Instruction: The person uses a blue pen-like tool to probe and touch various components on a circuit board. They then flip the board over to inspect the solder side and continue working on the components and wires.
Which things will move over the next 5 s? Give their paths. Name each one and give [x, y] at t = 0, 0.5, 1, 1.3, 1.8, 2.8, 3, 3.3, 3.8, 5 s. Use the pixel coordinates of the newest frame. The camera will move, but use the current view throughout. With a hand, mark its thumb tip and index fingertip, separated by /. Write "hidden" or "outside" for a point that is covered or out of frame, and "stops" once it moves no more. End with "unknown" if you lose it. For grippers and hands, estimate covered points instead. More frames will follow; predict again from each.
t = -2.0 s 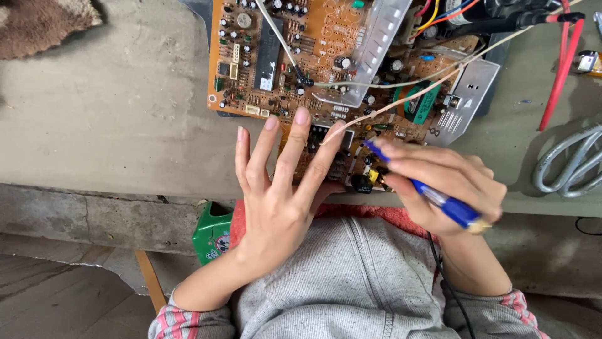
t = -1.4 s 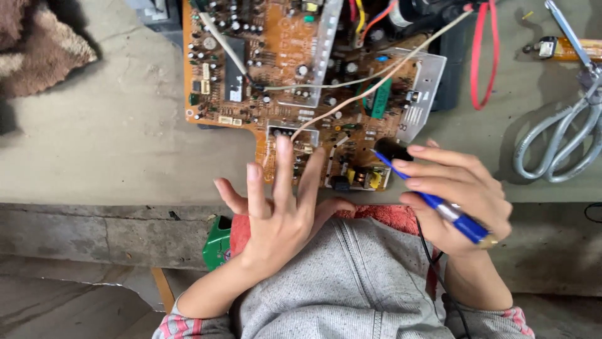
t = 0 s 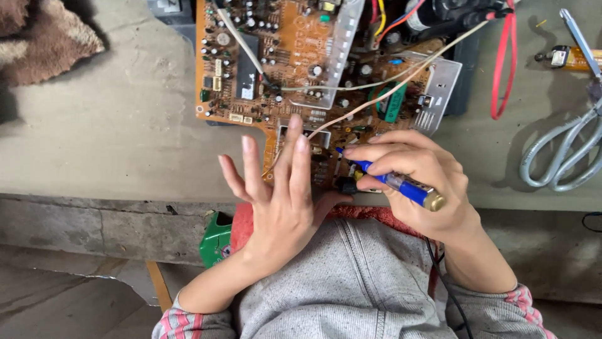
blue pen-like tester screwdriver: [390, 180] [391, 177] [400, 178] [395, 180] [391, 184] [350, 233] [347, 221] [370, 209] [350, 201] [376, 207]
brown and green circuit board with wires: [323, 70] [323, 70] [324, 70] [325, 70] [326, 70] [311, 70] [309, 70] [302, 71] [307, 71] [309, 70]
left hand: [354, 187]/[301, 142] [339, 173]/[294, 136] [342, 175]/[298, 134] [341, 174]/[300, 133] [342, 172]/[304, 132] [278, 190]/[281, 185] [275, 191]/[281, 187] [269, 190]/[278, 185] [276, 191]/[285, 186] [280, 181]/[262, 165]
right hand: [353, 185]/[377, 170] [359, 176]/[373, 173] [370, 178]/[381, 171] [364, 177]/[372, 179] [351, 186]/[370, 172] [326, 230]/[341, 219] [326, 220]/[338, 204] [343, 198]/[349, 195] [324, 199]/[337, 184] [353, 215]/[371, 188]

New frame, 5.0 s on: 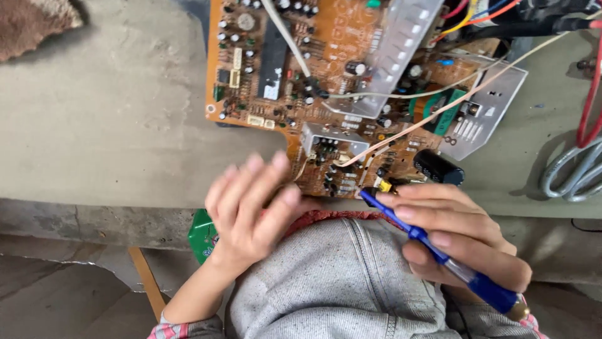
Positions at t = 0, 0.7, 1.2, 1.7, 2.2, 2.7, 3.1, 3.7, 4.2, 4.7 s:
blue pen-like tester screwdriver: [439, 254] [394, 226] [393, 218] [362, 238] [361, 232] [390, 220] [379, 246] [381, 226] [369, 236] [374, 226]
brown and green circuit board with wires: [356, 75] [342, 80] [345, 81] [344, 81] [345, 82] [345, 81] [346, 81] [345, 80] [343, 80] [348, 80]
left hand: [310, 204]/[294, 189] [297, 183]/[295, 174] [305, 182]/[300, 173] [300, 184]/[298, 171] [303, 183]/[301, 171] [297, 168]/[292, 165] [297, 171]/[296, 165] [295, 168]/[293, 162] [294, 172]/[291, 163] [297, 163]/[297, 160]
right hand: [404, 256]/[438, 235] [361, 225]/[375, 220] [356, 218]/[372, 211] [322, 226]/[346, 218] [327, 216]/[342, 215] [357, 215]/[370, 210] [345, 239]/[365, 232] [350, 229]/[362, 220] [341, 237]/[350, 225] [343, 213]/[354, 216]

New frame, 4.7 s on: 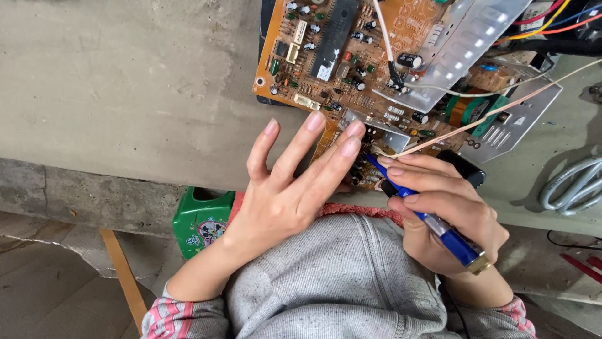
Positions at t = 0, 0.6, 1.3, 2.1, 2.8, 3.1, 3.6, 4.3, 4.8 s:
blue pen-like tester screwdriver: [423, 214] [418, 225] [421, 218] [393, 224] [399, 230] [396, 229] [399, 234] [426, 263] [539, 231]
left hand: [342, 147]/[357, 141] [341, 147]/[358, 136] [340, 154]/[356, 144] [335, 154]/[348, 138] [361, 164]/[369, 140] [366, 160]/[373, 140] [365, 164]/[373, 139] [380, 197]/[377, 142] [411, 217]/[409, 171]
right hand: [391, 200]/[401, 204] [384, 223]/[403, 214] [384, 213]/[415, 203] [356, 214]/[375, 204] [386, 232]/[404, 228] [391, 228]/[410, 226] [393, 231]/[413, 227] [421, 271]/[442, 266] [592, 252]/[564, 228]

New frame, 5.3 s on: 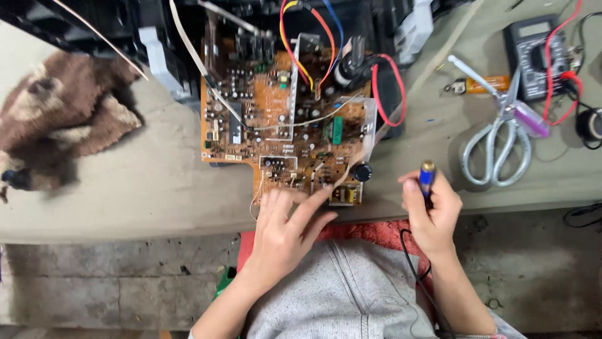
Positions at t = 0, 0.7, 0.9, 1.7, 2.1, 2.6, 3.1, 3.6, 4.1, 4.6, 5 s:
blue pen-like tester screwdriver: [426, 186] [421, 128] [418, 133] stops
brown and green circuit board with wires: [293, 122] [293, 122] [293, 122] [292, 126] [290, 150] [314, 84] [312, 66] [392, 85] [344, 142] [343, 137] [331, 118]
left hand: [331, 210]/[327, 186] [333, 230]/[339, 206] [318, 226]/[292, 187] [226, 192]/[193, 163] [227, 200]/[183, 167] [292, 193]/[219, 150] [285, 183]/[264, 143] [338, 186]/[322, 187] [328, 279]/[331, 231] [280, 243]/[286, 211] [291, 188]/[291, 176]
right hand: [409, 178]/[403, 177] [406, 165]/[422, 141] [366, 194]/[380, 171] [344, 208]/[360, 170] [325, 255]/[358, 199] [394, 173]/[429, 79] [433, 83]/[460, 21] unknown

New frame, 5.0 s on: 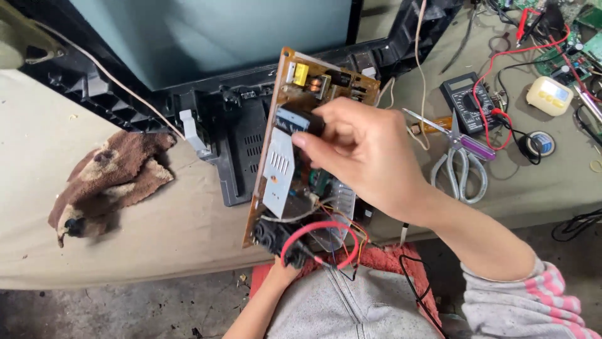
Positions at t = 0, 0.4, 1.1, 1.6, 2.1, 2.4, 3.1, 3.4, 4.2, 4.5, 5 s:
brown and green circuit board with wires: [313, 158] [304, 159] [292, 164] [306, 159] [311, 156] [311, 167] [311, 156] stops
left hand: [285, 211]/[285, 203] [271, 223]/[264, 207] [262, 206]/[223, 161] [258, 196]/[242, 159] [265, 200]/[240, 157] [279, 220]/[237, 184] [298, 222]/[265, 198] [277, 238]/[229, 191] [353, 210]/[350, 180] [315, 235]/[313, 232] [289, 250]/[309, 235]
right hand: [299, 145]/[302, 135] [262, 122]/[290, 136] [258, 107]/[282, 120] [366, 208]/[366, 212] [338, 229]/[359, 244] [359, 218]/[377, 229] [399, 179]/[398, 188] [387, 176]/[388, 157] [389, 166]/[386, 155] [386, 159]/[387, 156] [379, 152]/[379, 142]

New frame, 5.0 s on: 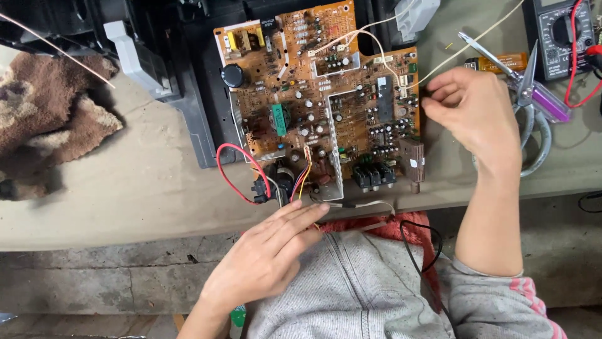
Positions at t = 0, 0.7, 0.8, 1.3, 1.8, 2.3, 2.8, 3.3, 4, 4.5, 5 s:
blue pen-like tester screwdriver: hidden hidden hidden [431, 103] [521, 157] [402, 195] [355, 237] [326, 196] [329, 195] [323, 203] [309, 195]
left hand: [291, 250]/[318, 233] [323, 253]/[321, 223] [327, 258]/[323, 219] [327, 218]/[324, 206] [333, 195]/[335, 197] [337, 195]/[339, 188] [307, 203]/[278, 196] [302, 199]/[260, 192] [281, 184]/[264, 179] [281, 184]/[264, 180] [280, 186]/[271, 181]
right hand: [423, 108]/[425, 91] [424, 100]/[425, 86] [428, 94]/[430, 79] [429, 103]/[432, 93] [527, 152]/[526, 141] [385, 197]/[410, 189] [339, 234]/[346, 228] [312, 195]/[328, 197] [317, 187]/[331, 195] [312, 198]/[325, 205] [300, 191]/[315, 198]

